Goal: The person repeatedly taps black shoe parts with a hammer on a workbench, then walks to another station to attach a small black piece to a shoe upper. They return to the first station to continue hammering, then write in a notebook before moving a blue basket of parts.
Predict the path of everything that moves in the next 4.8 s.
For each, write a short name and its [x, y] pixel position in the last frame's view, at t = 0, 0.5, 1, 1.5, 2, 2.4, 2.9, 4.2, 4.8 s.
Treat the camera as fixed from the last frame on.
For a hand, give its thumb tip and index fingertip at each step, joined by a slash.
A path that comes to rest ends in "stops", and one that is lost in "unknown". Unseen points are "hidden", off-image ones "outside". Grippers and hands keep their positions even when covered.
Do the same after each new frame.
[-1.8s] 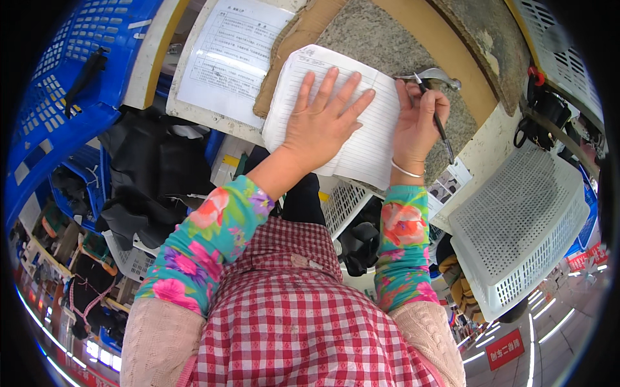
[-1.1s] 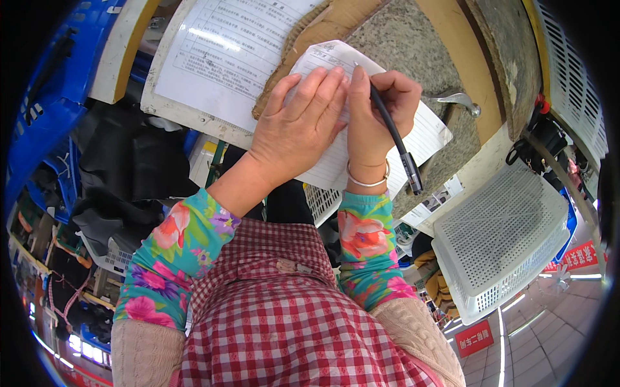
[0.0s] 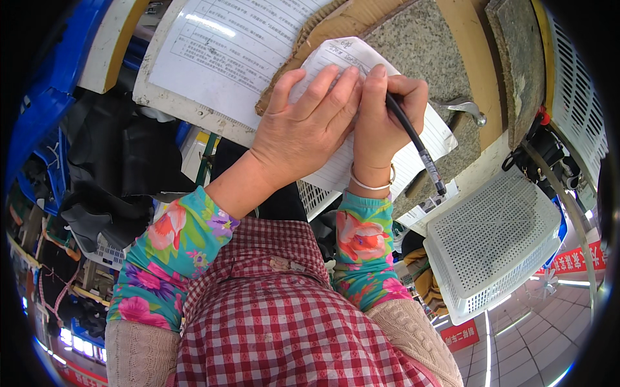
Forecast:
lined paper notebook: [358, 118] [361, 117] [363, 118] [364, 117] [364, 117] [366, 117] [367, 117] [354, 124] [438, 208]
black pen: [411, 134] [411, 135] [410, 135] [410, 137] [411, 137] [412, 137] [411, 137] [455, 183] [446, 173]
left hand: [348, 117]/[355, 86] [347, 117]/[355, 85] [348, 118]/[355, 87] [348, 117]/[355, 84] [346, 116]/[353, 85] [347, 116]/[355, 85] [346, 117]/[354, 85] [272, 117]/[260, 94] [359, 216]/[362, 200]

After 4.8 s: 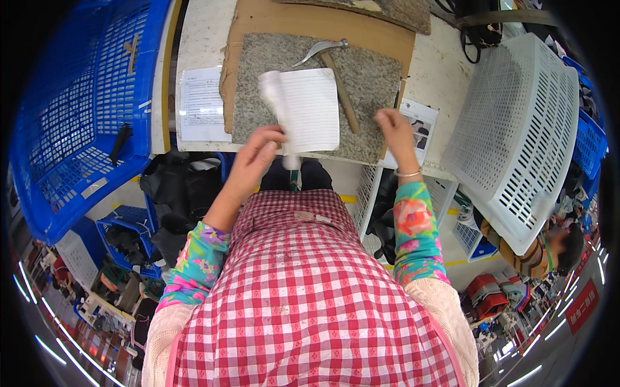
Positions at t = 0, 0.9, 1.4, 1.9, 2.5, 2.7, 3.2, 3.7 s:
lined paper notebook: [302, 110] [258, 73] outside outside stops
blue basket of black shoe parts: [182, 198] [182, 198] [182, 198] [182, 198] [182, 198] [180, 210] [175, 210] [183, 201]
left hand: [276, 149]/[280, 142] [260, 91]/[266, 85] [236, 202]/[238, 201] [246, 231]/[251, 233] [230, 228]/[233, 226] [237, 225]/[240, 220] [192, 242]/[177, 243] [194, 227]/[177, 235]
right hand: [378, 116]/[380, 112] [289, 96]/[280, 95] outside [198, 137]/[200, 141] [234, 191]/[239, 184] [235, 198]/[227, 170] [240, 188]/[233, 177] [228, 185]/[220, 157]

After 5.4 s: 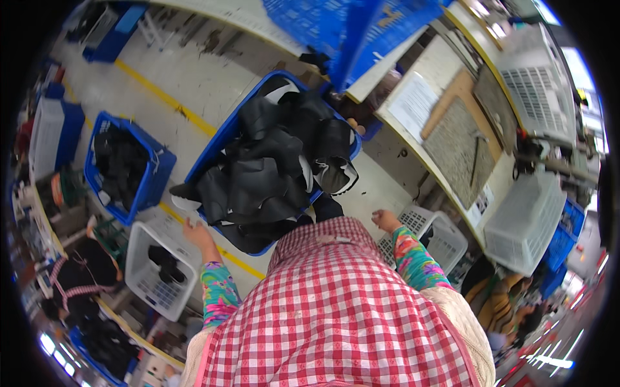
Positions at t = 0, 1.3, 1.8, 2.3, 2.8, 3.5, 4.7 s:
blue basket of black shoe parts: [269, 163] [271, 173] [264, 189] [233, 200] [212, 224] [190, 190] [156, 104]
left hand: [199, 221]/[190, 218] [216, 234]/[215, 233] [202, 268]/[202, 262] [176, 259]/[178, 253] [146, 249]/[147, 244] [120, 187]/[123, 185] [104, 113]/[107, 110]
right hand: [372, 217]/[372, 215] [342, 94]/[344, 99] [354, 94]/[352, 99] [343, 126]/[343, 126] [336, 199]/[333, 196] [322, 213]/[323, 211] [223, 97]/[233, 109]

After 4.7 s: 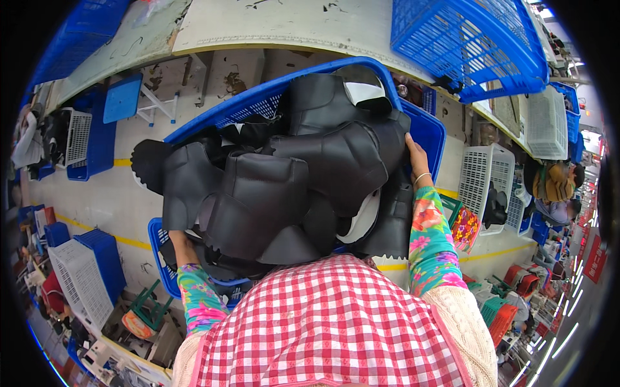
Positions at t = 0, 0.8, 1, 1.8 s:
blue basket of black shoe parts: [286, 169] [255, 154] [265, 146] [273, 131]
left hand: [178, 218]/[179, 212] [157, 156]/[161, 162] [174, 137]/[177, 141] [244, 198]/[245, 197]
right hand: [407, 134]/[401, 141] [346, 135]/[342, 146] [355, 129]/[356, 141] [344, 169]/[343, 175]

